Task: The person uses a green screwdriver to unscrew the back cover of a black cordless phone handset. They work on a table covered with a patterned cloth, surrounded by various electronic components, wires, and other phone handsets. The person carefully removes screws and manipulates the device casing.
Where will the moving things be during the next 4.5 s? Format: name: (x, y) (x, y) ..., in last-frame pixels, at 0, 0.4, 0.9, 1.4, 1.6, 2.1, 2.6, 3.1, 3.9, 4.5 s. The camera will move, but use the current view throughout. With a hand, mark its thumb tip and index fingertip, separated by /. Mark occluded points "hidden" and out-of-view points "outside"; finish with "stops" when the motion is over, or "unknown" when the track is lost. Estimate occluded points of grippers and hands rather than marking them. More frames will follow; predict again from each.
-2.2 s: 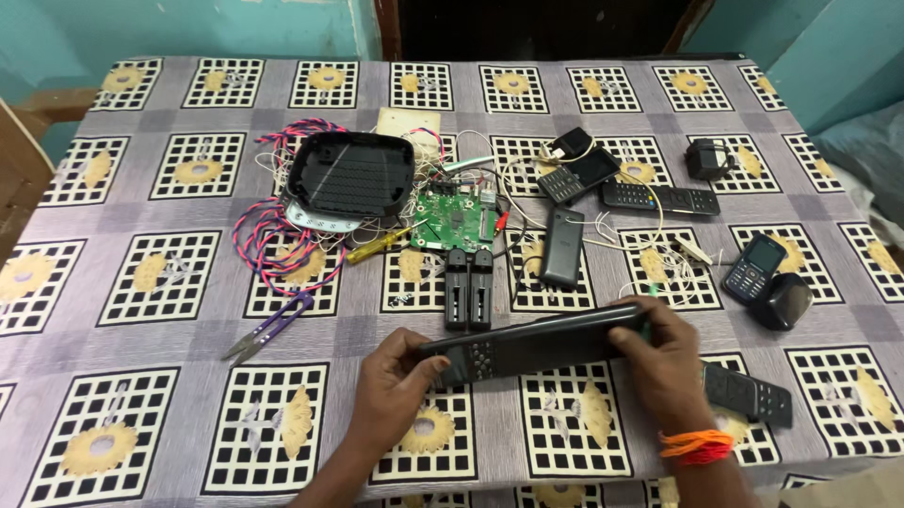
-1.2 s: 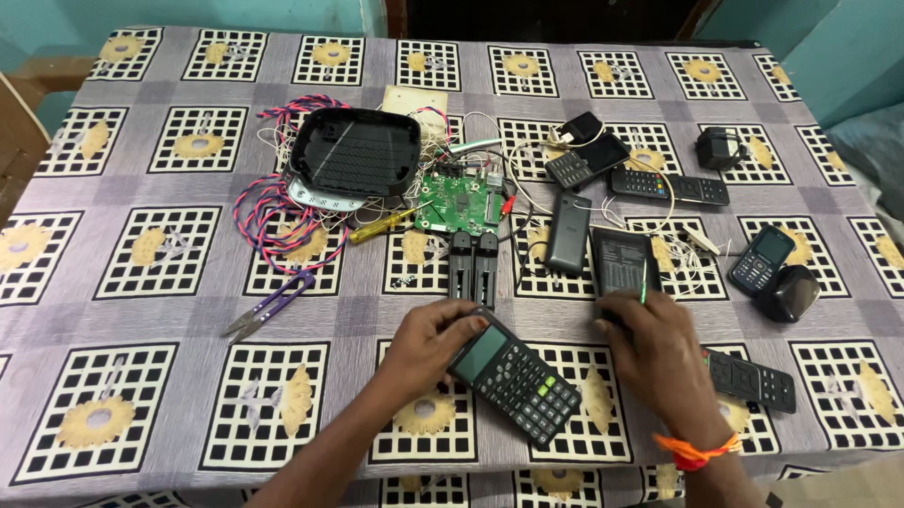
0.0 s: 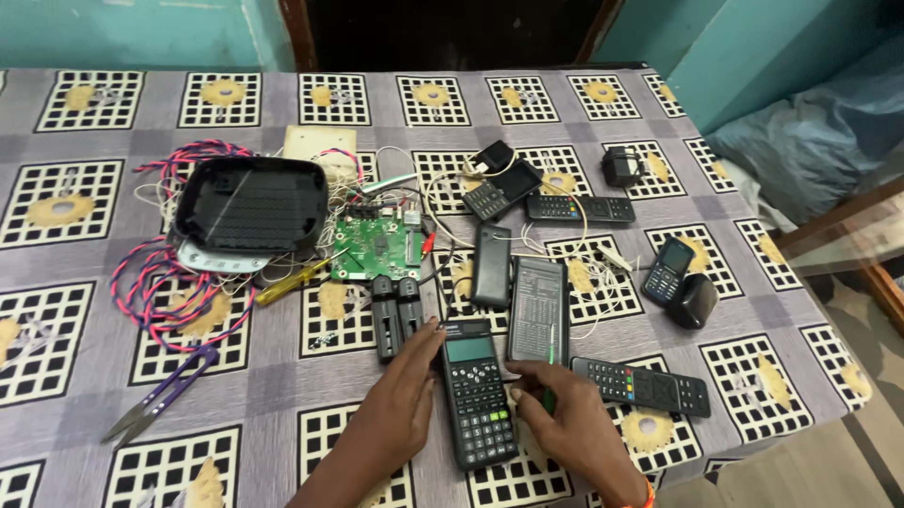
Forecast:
scientific calculator: (476, 394) (480, 390) (480, 390) (480, 390) (480, 390) (480, 390) (482, 387) (491, 320) (482, 308) (486, 292)
black calculator slide cover: (538, 313) (542, 307) (529, 334) (544, 329) (544, 329) (544, 329) (544, 329) (544, 329) (571, 271) (559, 282)
green screwdriver: (549, 391) (566, 345) (581, 385) (639, 386) (681, 373) (666, 388) (611, 352) (609, 307) (509, 215) (606, 211)
black remote-style handset: (640, 387) (640, 387) (640, 387) (640, 387) (645, 377) (611, 390) (564, 359) (557, 307) (483, 246) (568, 238)
black two-slot battery charger: (398, 315) (398, 315) (398, 313) (399, 331) (397, 338) (395, 338) (392, 344) (390, 338) (379, 323) (380, 320)
left hand: (432, 384)/(441, 330) (431, 385)/(440, 341) (410, 382)/(404, 345) (418, 384)/(405, 382) (419, 383)/(394, 389) (427, 396)/(401, 379) (494, 475)/(470, 374) (496, 389)/(468, 331) (480, 358)/(457, 311) (478, 360)/(457, 308)
right hand: (520, 393)/(514, 367) (545, 376)/(540, 358) (546, 397)/(545, 388) (600, 390)/(606, 369) (628, 405)/(645, 354) (607, 414)/(623, 369) (567, 382)/(582, 345) (558, 333)/(573, 304) (468, 262)/(488, 215) (559, 247)/(580, 212)

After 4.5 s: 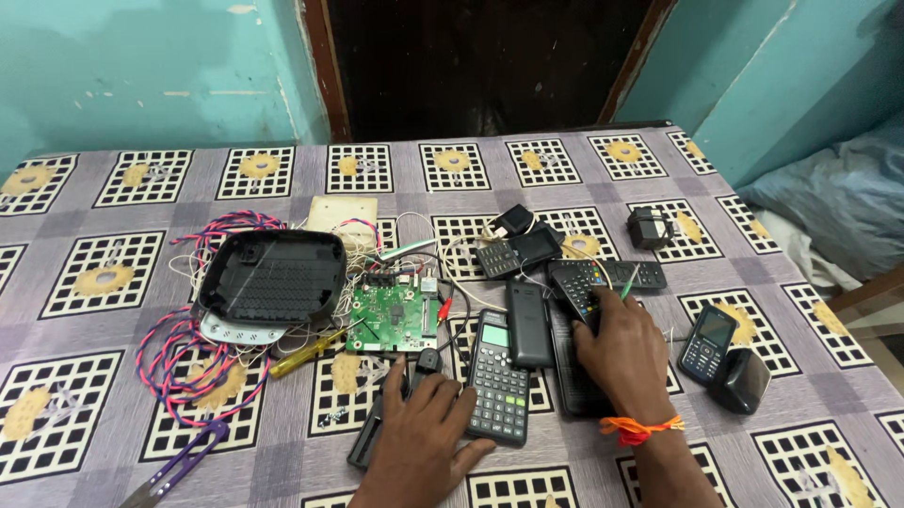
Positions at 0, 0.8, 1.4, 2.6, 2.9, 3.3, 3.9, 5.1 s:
black calculator slide cover: (576, 370) (632, 345) hidden (609, 361) stops
green screwdriver: (627, 286) (566, 297) (648, 279) (619, 316) (535, 367) (514, 348) (541, 365) (505, 413)
black remote-style handset: (589, 310) (563, 324) (596, 343) (588, 355) (503, 413) (467, 452) (432, 398) (392, 406)
flat black power bank: (528, 323) (534, 294) (536, 318) stops
left hand: (493, 449)/(471, 390) (478, 442)/(471, 396) (488, 461)/(482, 421) (483, 450)/(486, 417) (472, 443)/(488, 417) (473, 462)/(463, 430) (424, 406)/(437, 370) (376, 384)/(385, 364)
right hand: (578, 323)/(599, 286) (543, 343)/(545, 303) (594, 307)/(612, 298) (583, 339)/(581, 306) (502, 392)/(496, 358) (499, 369)/(478, 372) (520, 376)/(507, 309) (474, 426)/(473, 414)

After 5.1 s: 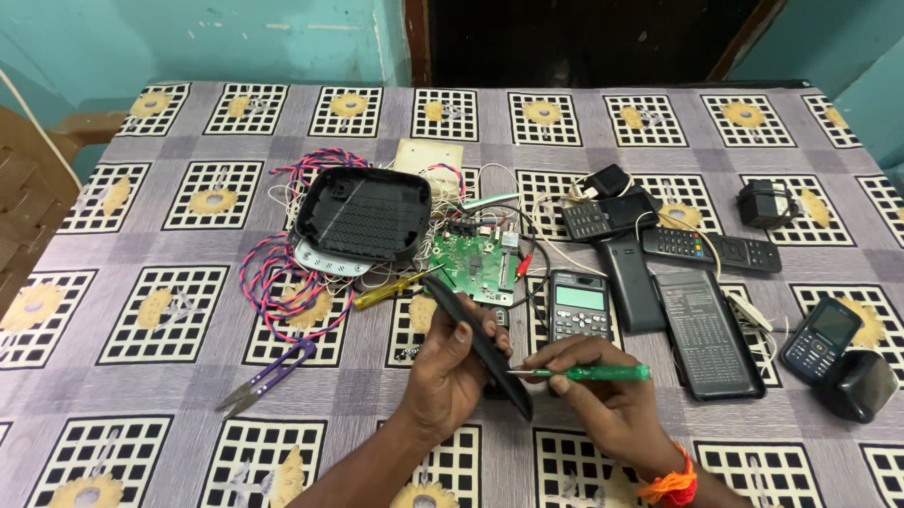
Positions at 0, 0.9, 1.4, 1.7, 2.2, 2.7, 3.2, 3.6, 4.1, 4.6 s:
green screwdriver: (590, 373) (587, 395) (587, 399) (590, 402) (587, 416) (590, 403) (592, 409) (591, 422) (590, 424) (594, 407)
left hand: (465, 324)/(473, 307) (477, 338)/(490, 319) (482, 331)/(478, 317) (477, 329)/(478, 315) (485, 329)/(478, 316) (490, 331)/(484, 318) (485, 329)/(478, 319) (478, 327)/(472, 320) (488, 334)/(478, 320) (486, 335)/(476, 323)
right hand: (555, 380)/(556, 369) (547, 389)/(551, 382) (546, 395)/(551, 392) (548, 398)/(551, 395) (550, 409)/(552, 400) (549, 396)/(561, 396) (554, 407)/(556, 397) (552, 411)/(564, 403) (551, 411)/(566, 405) (552, 393)/(565, 400)

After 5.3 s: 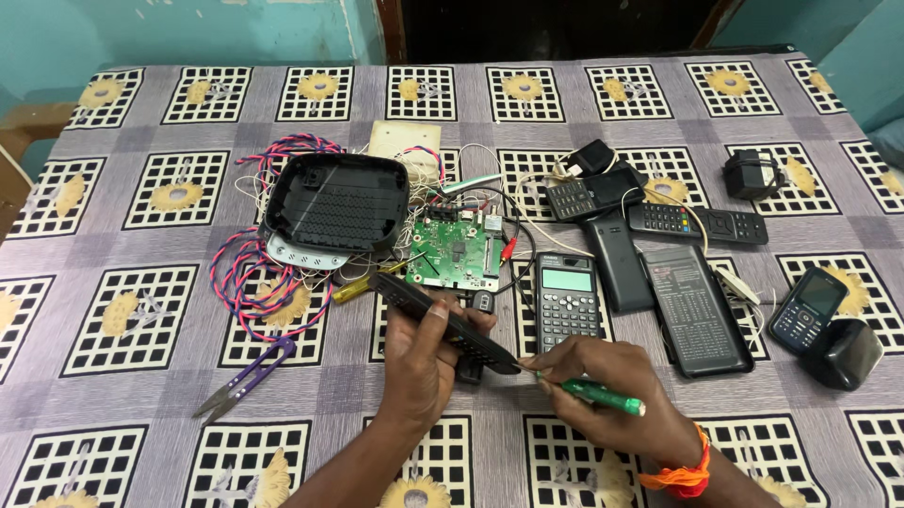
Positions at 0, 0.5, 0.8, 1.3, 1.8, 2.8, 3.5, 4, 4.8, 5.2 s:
green screwdriver: (588, 391) (569, 413) (572, 391) (575, 364) (599, 370) (576, 409) (589, 389) (598, 411) (582, 410) (598, 406)
black remote-style handset: (445, 323) (443, 329) (444, 331) (444, 330) (459, 337) (474, 346) (494, 347) (497, 353) (491, 346) (497, 353)
left hand: (445, 307)/(434, 300) (462, 315)/(441, 303) (455, 315)/(432, 307) (455, 317)/(432, 303) (468, 328)/(455, 315) (489, 360)/(474, 315) (521, 380)/(499, 292) (520, 390)/(503, 331) (517, 382)/(497, 324) (528, 387)/(504, 334)
right hand: (547, 393)/(557, 385) (538, 404)/(547, 391) (536, 392)/(542, 382) (536, 366)/(547, 369) (557, 379)/(564, 379) (525, 400)/(536, 391) (535, 376)/(549, 370) (540, 402)/(556, 397) (527, 387)/(543, 386) (537, 395)/(559, 391)

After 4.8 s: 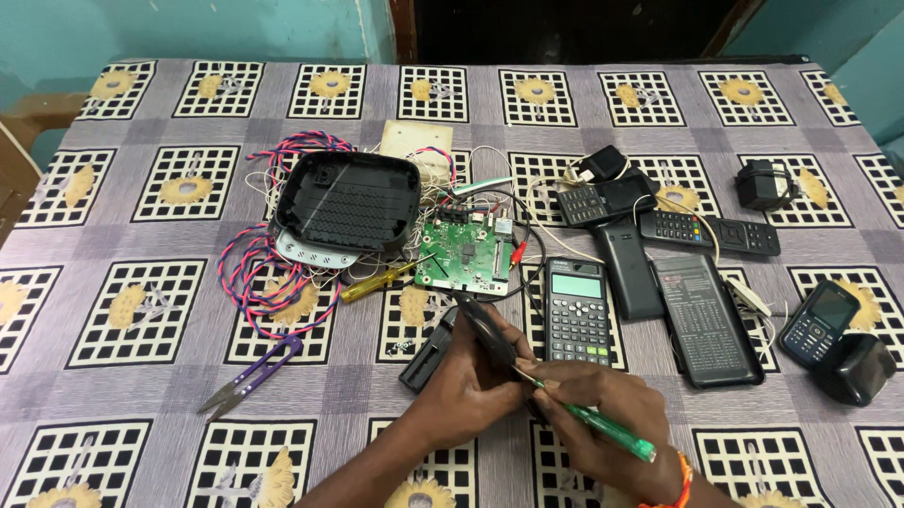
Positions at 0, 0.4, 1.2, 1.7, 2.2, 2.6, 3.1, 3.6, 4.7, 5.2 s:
green screwdriver: (593, 418) (610, 415) (595, 409) (597, 396) (583, 420) (581, 414) (576, 444) (593, 387) (599, 397) (592, 399)
black remote-style handset: (500, 350) (506, 357) (501, 350) (483, 334) (480, 336) (480, 339) (481, 343) (478, 337) (504, 368) (506, 371)
left hand: (525, 387)/(507, 328) (536, 392)/(513, 338) (535, 381)/(506, 327) (487, 325)/(481, 307) (497, 338)/(476, 314) (501, 346)/(473, 319) (503, 355)/(478, 319) (501, 348)/(476, 316) (518, 381)/(469, 263) (525, 384)/(471, 266)
right hand: (537, 393)/(554, 392) (548, 401)/(571, 398) (543, 385)/(562, 389) (544, 381)/(552, 377) (530, 388)/(549, 391) (531, 380)/(550, 381) (541, 413)/(535, 390) (544, 376)/(558, 375) (547, 385)/(558, 381) (541, 383)/(553, 380)

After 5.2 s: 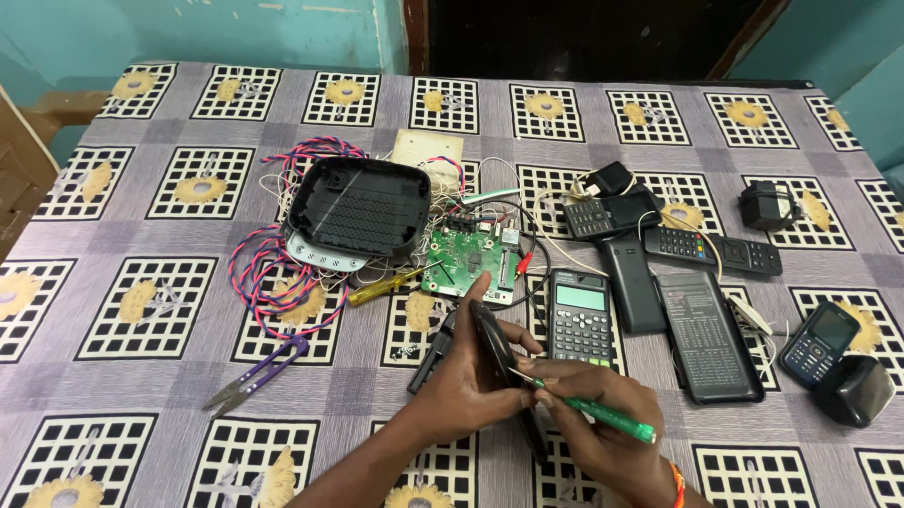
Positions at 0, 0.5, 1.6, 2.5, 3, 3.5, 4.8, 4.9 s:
green screwdriver: (593, 409) (599, 385) (593, 388) (596, 367) (592, 376) (594, 363) (600, 355) (598, 357)
left hand: (527, 392)/(478, 273) (534, 397)/(467, 273) (539, 399)/(487, 286) (543, 394)/(494, 299) (542, 397)/(496, 301) (542, 398)/(501, 303) (534, 393)/(493, 305) (536, 391)/(491, 303)
right hand: (543, 392)/(555, 389) (554, 377)/(561, 369) (549, 371)/(558, 368) (550, 358)/(554, 353) (548, 367)/(550, 361) (551, 360)/(555, 354) (553, 353)/(557, 351) (551, 353)/(556, 352)

